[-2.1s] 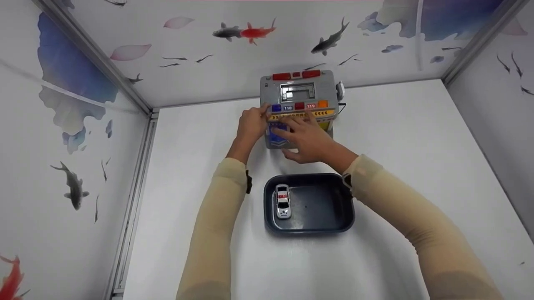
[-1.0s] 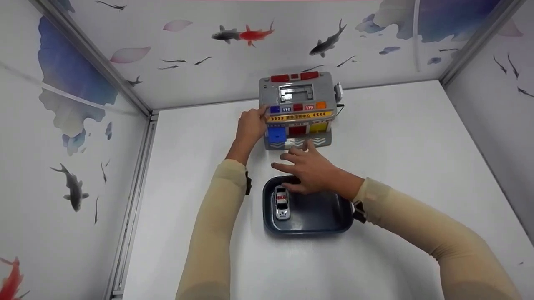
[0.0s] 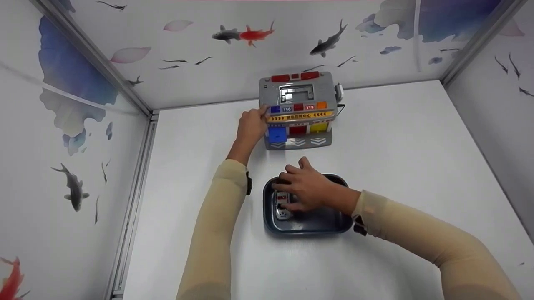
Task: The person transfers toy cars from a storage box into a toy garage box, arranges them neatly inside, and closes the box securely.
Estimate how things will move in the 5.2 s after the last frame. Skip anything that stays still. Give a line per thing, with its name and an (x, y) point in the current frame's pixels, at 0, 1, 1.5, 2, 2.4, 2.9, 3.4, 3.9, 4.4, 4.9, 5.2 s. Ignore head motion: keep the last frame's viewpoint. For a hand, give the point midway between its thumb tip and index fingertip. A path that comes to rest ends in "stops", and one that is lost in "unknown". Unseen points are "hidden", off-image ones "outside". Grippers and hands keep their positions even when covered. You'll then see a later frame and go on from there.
white toy police car: (283, 204) (282, 204) (283, 204) (284, 204) (283, 205) (283, 206) (284, 203) (288, 199) (293, 185) (295, 175) (296, 165)
right hand: (281, 197) (281, 211) (283, 213) (282, 212) (283, 214) (282, 215) (282, 213) (284, 209) (290, 195) (292, 184) (293, 175)

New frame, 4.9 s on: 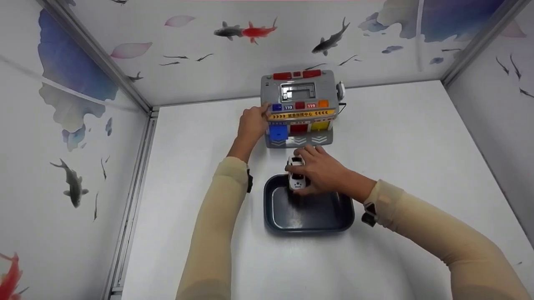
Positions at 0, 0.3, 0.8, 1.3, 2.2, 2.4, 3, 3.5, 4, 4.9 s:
white toy police car: (296, 173) (298, 164) (300, 154) (298, 153) (287, 156) (286, 156) (281, 156) (280, 155) (279, 150) (278, 146)
right hand: (293, 182) (294, 173) (295, 163) (294, 161) (284, 161) (283, 161) (280, 160) (281, 159) (285, 154) (287, 155)

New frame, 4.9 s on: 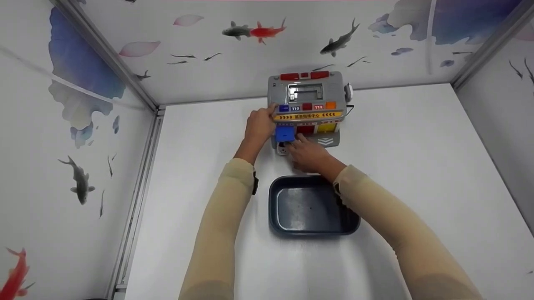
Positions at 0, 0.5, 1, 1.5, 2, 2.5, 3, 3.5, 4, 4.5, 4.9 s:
right hand: (293, 156) (290, 162) (292, 159) (294, 156) (293, 153) (294, 153) (294, 155) (299, 158) (301, 154) (293, 136) (288, 128)

